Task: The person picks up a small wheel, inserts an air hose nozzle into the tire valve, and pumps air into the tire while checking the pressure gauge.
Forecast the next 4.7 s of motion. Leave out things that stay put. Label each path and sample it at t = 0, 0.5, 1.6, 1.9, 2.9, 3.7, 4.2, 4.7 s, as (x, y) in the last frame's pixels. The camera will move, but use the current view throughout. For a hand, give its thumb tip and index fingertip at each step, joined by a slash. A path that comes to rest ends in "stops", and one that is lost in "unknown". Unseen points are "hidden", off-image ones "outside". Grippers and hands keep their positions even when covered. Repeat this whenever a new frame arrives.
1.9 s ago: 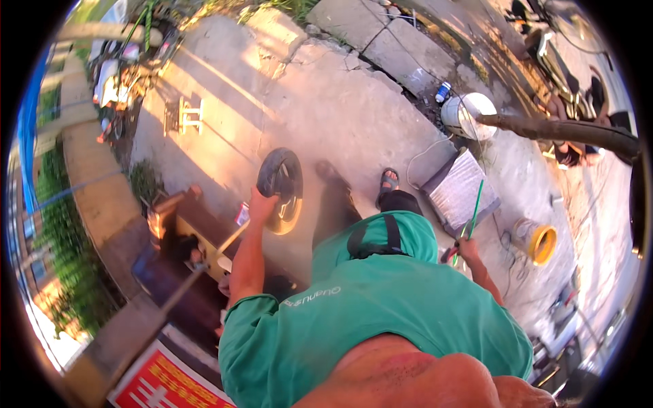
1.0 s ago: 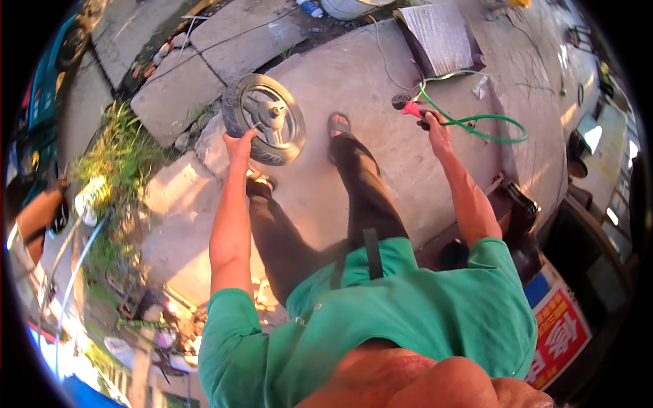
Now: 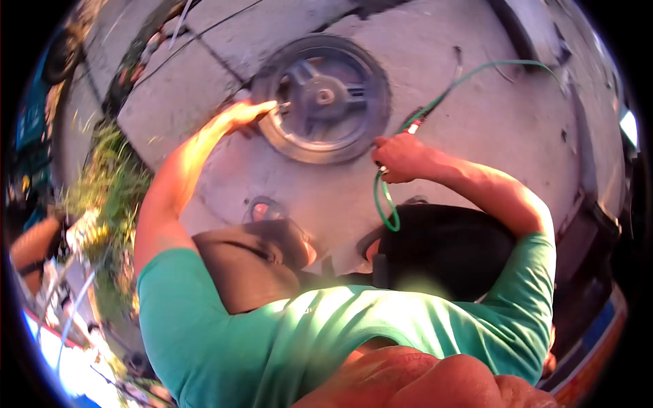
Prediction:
red tire inflator with gauge and air hose: (410, 128) (399, 157) (414, 150) (414, 150) (414, 150) (414, 150) (414, 150) (419, 128)
left hand: (272, 106)/(261, 116) (252, 86)/(240, 92) (276, 81)/(268, 85) (278, 82)/(271, 85) (339, 23)/(358, 57) (421, 153)/(419, 145) (435, 164)/(418, 175) (405, 187)/(384, 187)
right hand: (390, 175)/(389, 166) (402, 137)/(402, 131) (421, 104)/(429, 116) (426, 98)/(431, 112) (523, 50)/(517, 56) unknown

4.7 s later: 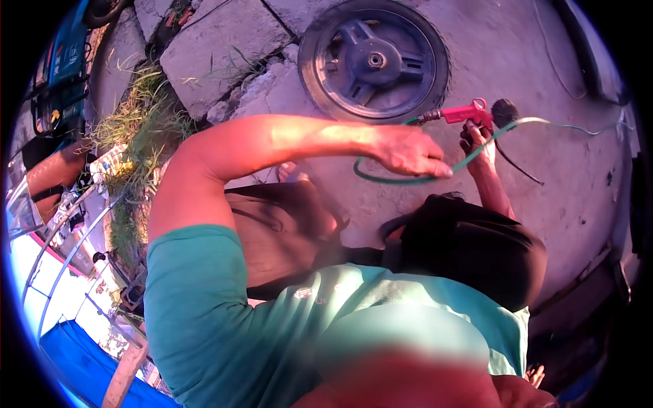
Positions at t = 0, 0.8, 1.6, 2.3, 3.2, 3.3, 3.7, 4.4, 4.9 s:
small scooter wheel with black tire: (374, 62) (374, 62) (374, 62) (374, 62) (391, 72) (401, 76) (398, 77) (390, 73) (391, 75)
red tire inflator with gauge and air hose: (477, 113) (378, 165) (333, 158) (232, 127) (334, 154) (371, 145) (487, 195) hidden hidden
left hand: (449, 175)/(425, 170) (333, 33)/(369, 32) (385, 82)/(388, 94) (304, 30)/(308, 31) (324, 19)/(345, 26) (335, 12)/(373, 30) (349, 21)/(399, 50) (368, 16)/(404, 42) (374, 21)/(406, 50)
right hand: (472, 120)/(471, 119) (434, 130)/(427, 122) (384, 107)/(388, 78) (337, 33)/(342, 54) (412, 98)/(431, 106) (429, 107)/(448, 115) (431, 113)/(453, 118) (423, 108)/(443, 109) (421, 115)/(440, 113)

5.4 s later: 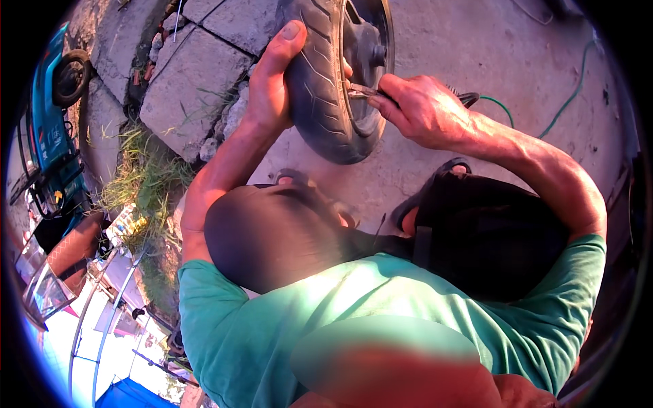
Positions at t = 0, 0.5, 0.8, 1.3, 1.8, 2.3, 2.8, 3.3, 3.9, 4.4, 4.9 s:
small scooter wheel with black tire: (338, 71) (336, 68) (337, 72) (333, 84) (333, 73) (337, 65) (338, 66) (334, 62) stops
red tire inflator with gauge and air hose: (462, 102) (466, 116) (468, 124) (471, 138) (455, 109) (462, 110) (472, 106) stops
left hand: (286, 28)/(335, 35) (280, 22)/(325, 28) (279, 28)/(326, 24) (273, 40)/(294, 45) (273, 27)/(311, 22) (289, 34)/(306, 41) (289, 33)/(313, 36) (283, 35)/(305, 40) (278, 35)/(302, 46) (282, 34)/(309, 37) (283, 37)/(301, 42)
right hand: (375, 103)/(394, 99) (372, 92)/(393, 82) (370, 92)/(391, 81) (363, 86)/(384, 76) (435, 58)/(442, 39) (462, 124)/(470, 115) (471, 123)/(474, 117) (463, 116)/(466, 106) stops

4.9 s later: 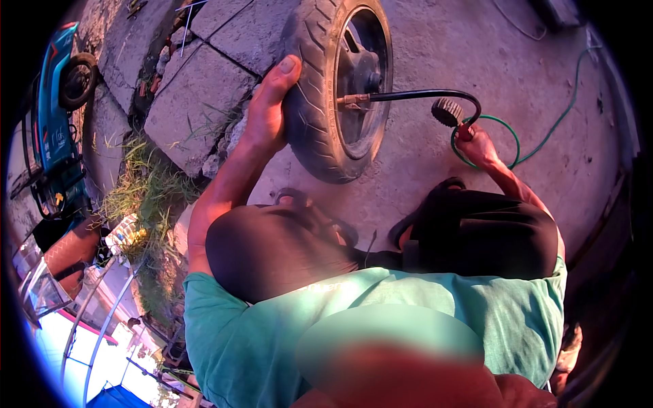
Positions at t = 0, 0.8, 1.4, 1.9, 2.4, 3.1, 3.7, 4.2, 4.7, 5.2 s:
small scooter wheel with black tire: (338, 89) (336, 88) (337, 86) (337, 86) (335, 86) (335, 85) (317, 76) (339, 65) (322, 71) (301, 78)
red tire inflator with gauge and air hose: (462, 129) (461, 128) (461, 128) (461, 128) (460, 128) (460, 127) (454, 121) (454, 124) (450, 122) (450, 116)
left hand: (290, 64)/(306, 69) (289, 62)/(310, 72) (290, 63)/(311, 70) (289, 62)/(313, 70) (286, 62)/(311, 67) (284, 62)/(313, 66) (237, 13)/(291, 22) (322, 19)/(334, 36) (273, 18)/(318, 30) (246, 37)/(297, 55)
right hand: (458, 136)/(458, 127) (456, 135)/(458, 128) (457, 136)/(458, 129) (456, 134)/(457, 129) (455, 132)/(456, 129) (455, 131)/(456, 129) (450, 129)/(451, 123) stops

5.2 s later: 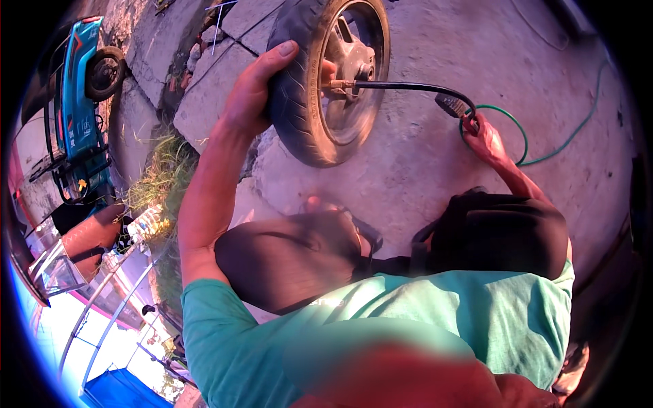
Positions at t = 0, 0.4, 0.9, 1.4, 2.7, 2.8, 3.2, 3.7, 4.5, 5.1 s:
red tire inflator with gauge and air hose: (468, 118) (448, 116) (475, 146) (471, 134) (465, 126) (466, 127) (479, 143) (480, 146) (455, 120) (469, 111)
left hand: (280, 40)/(325, 57) (284, 42)/(322, 55) (280, 37)/(321, 53) (289, 38)/(324, 50) (282, 36)/(322, 40) (285, 35)/(325, 38) (277, 33)/(318, 32) (276, 30)/(339, 45) (268, 34)/(333, 47) (266, 31)/(337, 47)
right hand: (465, 130)/(470, 118) (428, 105)/(437, 80) (357, 99)/(366, 83) (351, 96)/(364, 90) (346, 97)/(344, 76) (349, 96)/(352, 79) (347, 93)/(363, 86) (349, 91)/(363, 89) (405, 86)/(407, 64) (470, 122)/(479, 124)

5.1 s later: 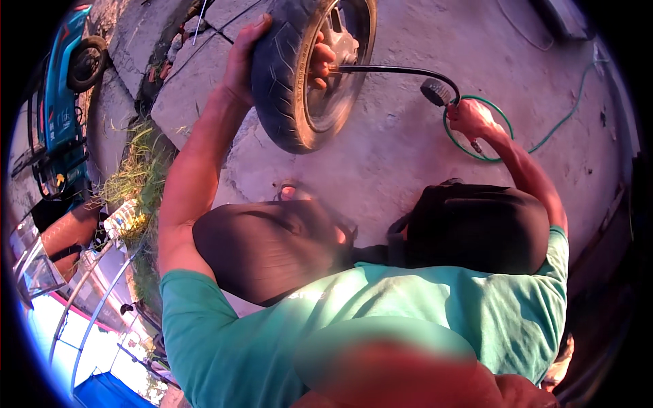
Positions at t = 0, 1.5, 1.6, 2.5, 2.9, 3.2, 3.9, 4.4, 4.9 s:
small scooter wheel with black tire: (312, 65) (298, 114) stops
red tire inflator with gauge and air hose: (453, 107) (370, 75) (370, 76) (377, 89) (375, 93) (377, 95) (380, 103) (384, 110) (383, 109)
left hand: (253, 14)/(324, 35) (270, 163)/(263, 164) (271, 163)/(264, 160) (285, 151)/(283, 138) (288, 156)/(287, 142) (288, 152)/(286, 139) (283, 150)/(287, 143) (286, 149)/(288, 143) (289, 148)/(287, 143)
right hand: (454, 119)/(463, 120) (378, 88)/(389, 68) (378, 88)/(389, 67) (389, 99)/(391, 70) (387, 101)/(390, 74) (386, 104)/(393, 80) (390, 110)/(394, 82) (394, 115)/(393, 90) (392, 115)/(394, 92)

